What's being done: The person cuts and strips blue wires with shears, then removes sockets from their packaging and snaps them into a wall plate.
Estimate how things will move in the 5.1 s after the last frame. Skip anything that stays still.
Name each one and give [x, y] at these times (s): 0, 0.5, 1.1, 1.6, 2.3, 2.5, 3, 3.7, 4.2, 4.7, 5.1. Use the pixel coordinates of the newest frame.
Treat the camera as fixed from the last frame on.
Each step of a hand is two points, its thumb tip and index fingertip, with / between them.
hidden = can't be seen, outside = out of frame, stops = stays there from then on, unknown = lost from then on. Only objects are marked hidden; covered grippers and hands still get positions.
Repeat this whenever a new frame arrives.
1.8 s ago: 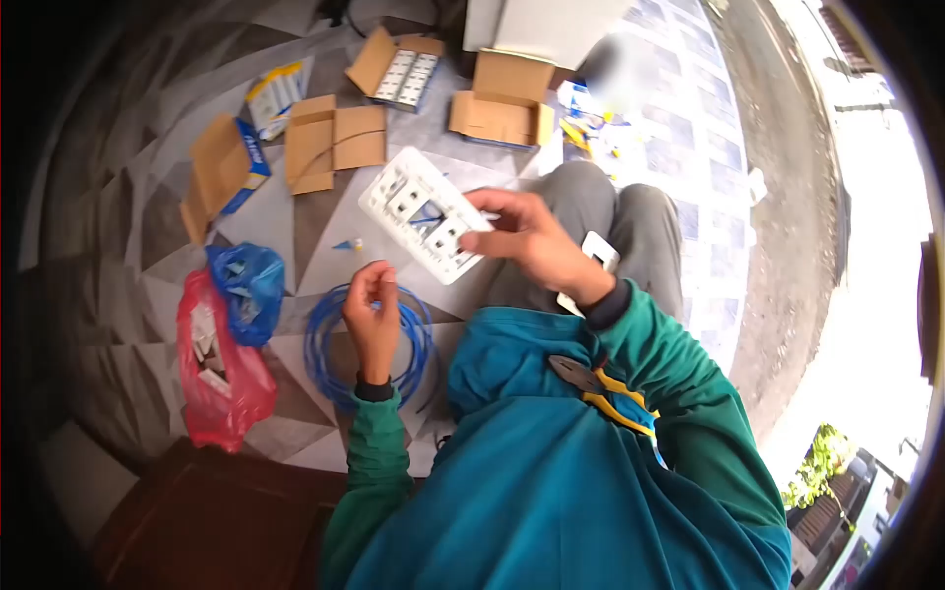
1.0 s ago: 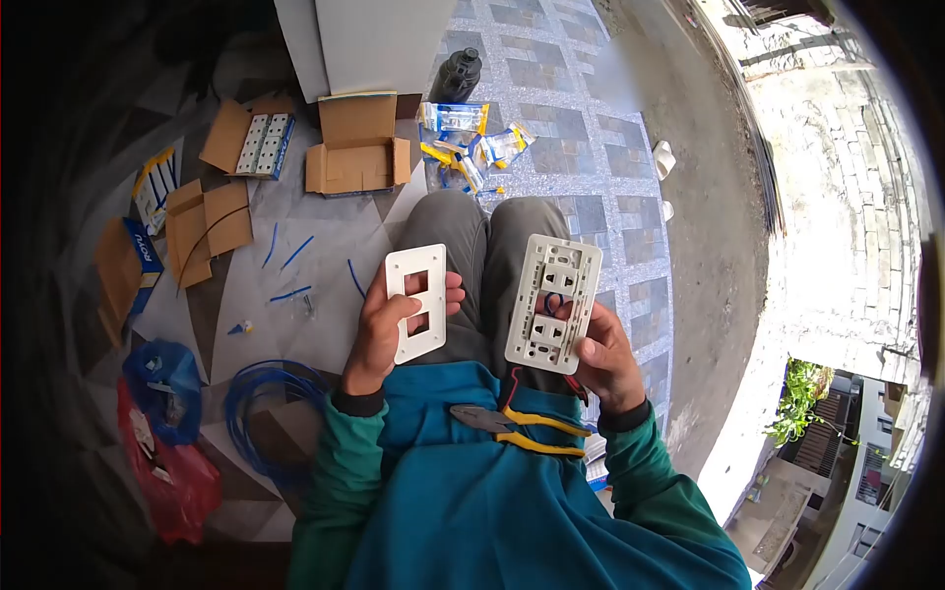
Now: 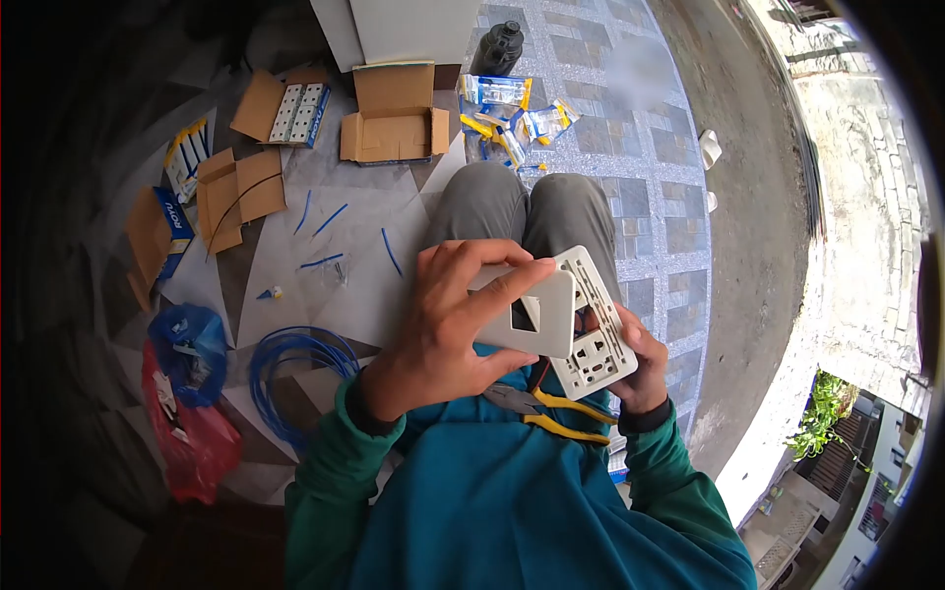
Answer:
white socket mounting frame with sockets: [594, 327] [605, 364] [576, 364] [556, 335] [483, 331] [470, 339] [163, 420] hidden hidden hidden hidden
white wall plate cover: [520, 311] [553, 349] [564, 359] [553, 334] [458, 334] [435, 366] [156, 430] hidden hidden hidden hidden
short blue wire piece: [304, 212] [304, 212] [304, 212] [304, 212] [304, 212] [304, 212] [304, 212] [304, 212] [304, 212] [300, 229] [274, 267]
short blue wire piece: [329, 220] [329, 220] [329, 220] [329, 220] [329, 220] [329, 220] [329, 220] [329, 220] [329, 220] [299, 228] [273, 266]
left hand: [517, 358]/[546, 265] [528, 399]/[570, 317] [547, 412]/[583, 335] [501, 345]/[498, 312] [440, 316]/[430, 314] [452, 364]/[412, 312] [163, 425]/[172, 420] [259, 312]/[258, 302] [306, 217]/[298, 208] [298, 243]/[294, 243] [273, 278]/[267, 277]
right hand: [633, 330]/[576, 302] [612, 293]/[551, 310] [626, 294]/[538, 311] [578, 352]/[551, 312] [528, 326]/[524, 298] [506, 326]/[507, 306] [443, 330]/[434, 306] [465, 275]/[457, 258] [454, 282]/[446, 257] [452, 287]/[441, 265] [451, 295]/[442, 274]

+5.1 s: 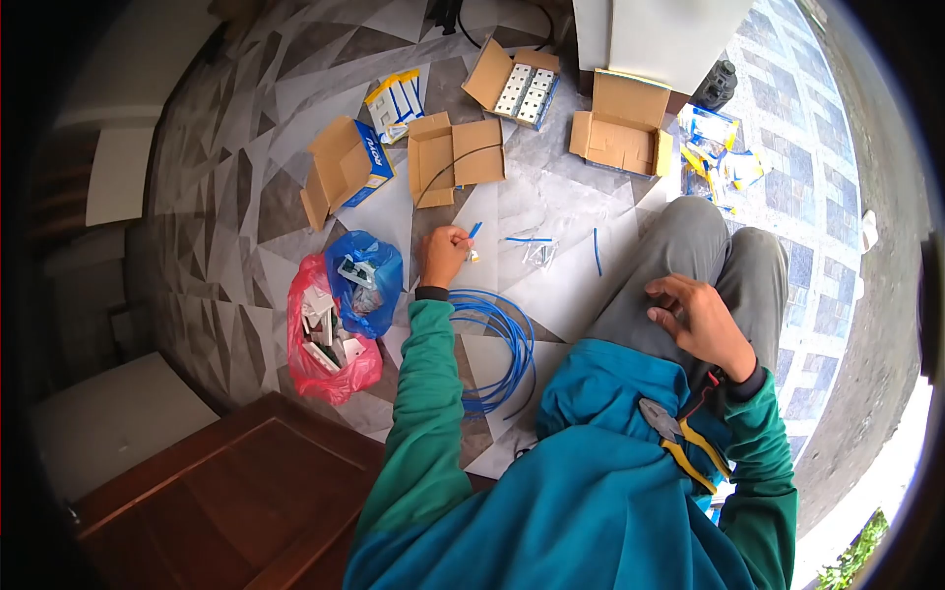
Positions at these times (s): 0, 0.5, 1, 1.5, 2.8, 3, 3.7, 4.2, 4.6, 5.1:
short blue wire piece: [474, 230] [468, 234] [455, 237] [456, 246] stops
short blue wire piece: [529, 239] [529, 239] [529, 239] [536, 240] [468, 263] [477, 268] [553, 256] [499, 265] [456, 272] hidden
short blue wire piece: [596, 252] [596, 252] [596, 252] [596, 252] [596, 252] [592, 247] [581, 230] [577, 240] [572, 239] [553, 297]
left hand: [471, 241]/[465, 238] [469, 247]/[463, 244] [455, 245]/[448, 239] [538, 264]/[528, 244] [465, 254]/[466, 247] [476, 261]/[475, 254] [555, 265]/[549, 254] [544, 259]/[537, 250] [462, 279]/[463, 282] [507, 394]/[499, 375]
right hand: [656, 316]/[654, 294] [651, 318]/[648, 294] [651, 319]/[650, 298] [645, 313]/[643, 291] [599, 239]/[606, 237] [594, 237]/[599, 229] [585, 245]/[588, 235] [584, 253]/[581, 244] [582, 249]/[577, 242] [526, 372]/[525, 370]

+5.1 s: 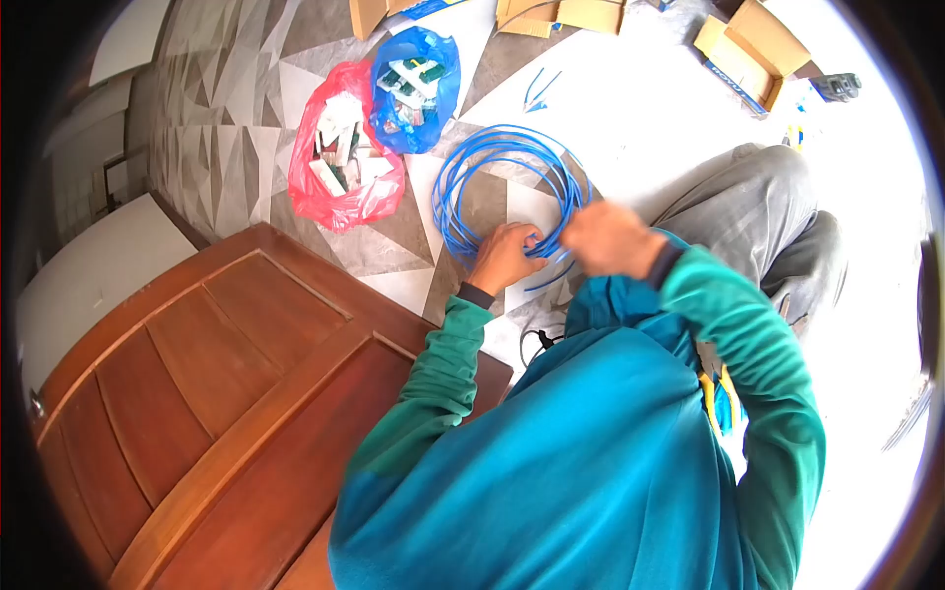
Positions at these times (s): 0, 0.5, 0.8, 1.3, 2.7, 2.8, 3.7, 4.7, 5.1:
coil of blue wire: [508, 195] [480, 199] [491, 198] [489, 197] [494, 191] [492, 196] [503, 193] [502, 214] [504, 225]
short blue wire piece: [638, 172] [596, 235] [598, 202] hidden [674, 147] [689, 139] [640, 198] [752, 209] [735, 197]
left hand: [543, 264]/[539, 240] [483, 265]/[485, 257] [529, 263]/[511, 234] [561, 221]/[553, 208] [608, 248]/[612, 216] [644, 272]/[650, 264] [521, 134]/[518, 126] [704, 203]/[710, 209] [724, 206]/[732, 212]
right hand: [581, 244]/[578, 241] [619, 235]/[608, 223] [631, 228]/[622, 216] [601, 290]/[583, 280] [645, 174]/[632, 156] [653, 141]/[642, 125] [631, 209]/[632, 210] [730, 206]/[737, 195] [756, 190]/[732, 176]

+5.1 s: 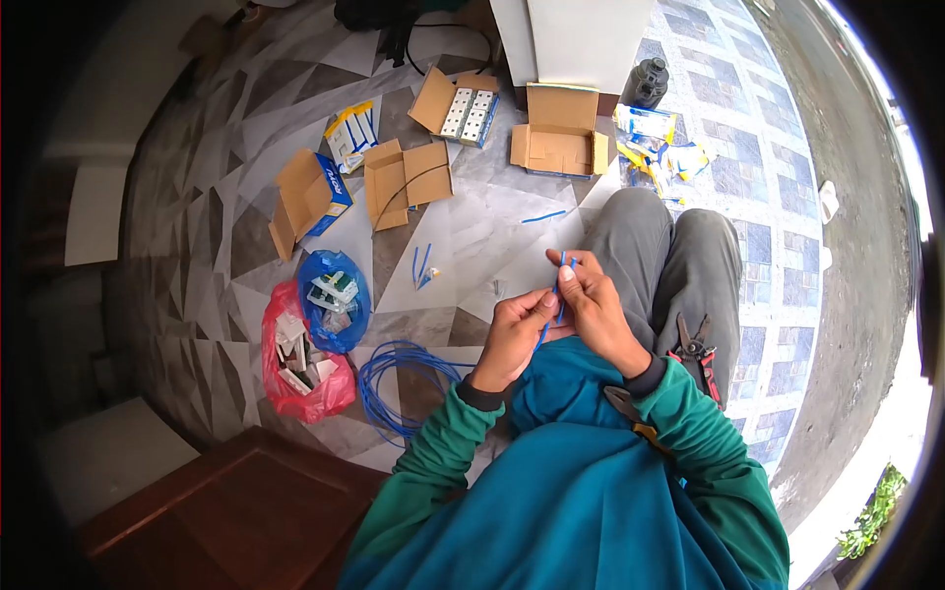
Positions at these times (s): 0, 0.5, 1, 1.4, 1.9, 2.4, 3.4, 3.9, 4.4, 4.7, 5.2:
coil of blue wire: [411, 386] [415, 388] [450, 392] [468, 390] [480, 389] [467, 393] [446, 394] [476, 391] [416, 378] [429, 384] [416, 388]
red and black wire stripper shears: [692, 354] [692, 354] [692, 354] [692, 354] [692, 354] [692, 354] [692, 354] [692, 354] [697, 363] [705, 375] [672, 338]
short blue wire piece: [561, 280] [568, 285] [550, 292] [546, 302] [551, 295] [556, 292] [573, 281] [565, 256] [557, 232] stops
left hand: [551, 295]/[571, 291] [561, 303]/[575, 301] [574, 309]/[581, 295] [571, 294]/[584, 296] [590, 296]/[593, 298] [595, 300]/[595, 299] [566, 302]/[564, 300] [505, 283]/[503, 287] [517, 292]/[510, 296] stops
right hand: [568, 266]/[557, 264] [572, 276]/[565, 274] [586, 269]/[580, 278] [595, 277]/[597, 283] [604, 281]/[603, 274] [599, 283]/[594, 261] [617, 248]/[614, 251] [645, 290]/[667, 266] [703, 390]/[705, 377] [721, 429]/[689, 390] [661, 418]/[637, 347]

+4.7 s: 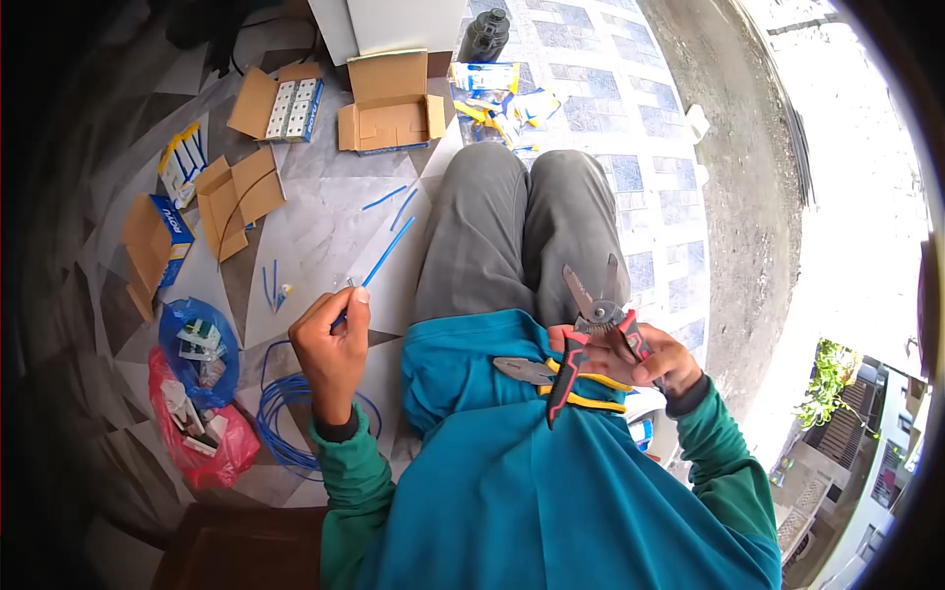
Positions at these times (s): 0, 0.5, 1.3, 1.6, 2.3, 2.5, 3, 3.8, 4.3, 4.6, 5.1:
coil of blue wire: [303, 422] [292, 431] [272, 442] [273, 443] [267, 439] [268, 438] [264, 436] [270, 440] [279, 445] [288, 443] [291, 437]
red and black wire stripper shears: [601, 323] [550, 297] [441, 330] [443, 333] [419, 338] [395, 334] [384, 326] [535, 286] stops
short blue wire piece: [403, 208] [403, 208] [403, 208] [403, 208] [403, 208] [403, 208] [403, 208] [403, 208] [327, 266] [314, 263] [330, 235]
left hand: [359, 291]/[356, 295] [358, 297]/[357, 298] [345, 307]/[348, 313] [345, 306]/[348, 312] [351, 313]/[351, 317] [358, 314]/[360, 318] [360, 316]/[363, 321] [307, 312]/[317, 296] [292, 276]/[291, 256] [311, 272]/[310, 256] [322, 278]/[319, 270]
right hand: [637, 376]/[587, 344] [564, 387]/[512, 318] [501, 397]/[408, 371] [489, 387]/[432, 394] [451, 393]/[414, 344] [434, 390]/[397, 338] [418, 381]/[387, 329] [405, 251]/[400, 243] [318, 258]/[309, 240] [308, 251]/[306, 228] [336, 197]/[348, 184]

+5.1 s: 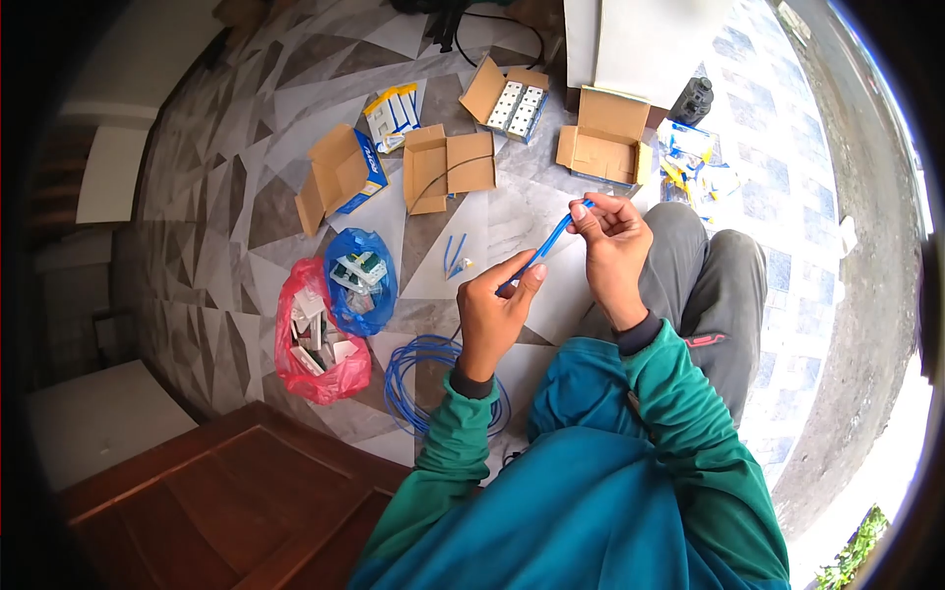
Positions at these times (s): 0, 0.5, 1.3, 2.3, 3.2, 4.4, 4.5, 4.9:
red and black wire stripper shears: [704, 341] [704, 341] [674, 349] [573, 309] [688, 340] stops
short blue wire piece: [557, 235] [558, 225] [519, 233] stops
short blue wire piece: hidden hidden hidden hidden [530, 231] [514, 266] [518, 263] [532, 251]
left hand: [534, 267]/[529, 259] [529, 255]/[527, 251] [535, 273]/[534, 270] [555, 294]/[551, 293] [502, 289]/[511, 282] [512, 264]/[508, 257] [515, 264]/[508, 257] [514, 283]/[520, 282]
right hand: [572, 206]/[582, 199] [585, 196]/[585, 188] [686, 385]/[699, 323] [587, 351]/[568, 313] [621, 339]/[620, 312] [519, 263]/[515, 232] [522, 261]/[520, 232] [539, 239]/[538, 219]

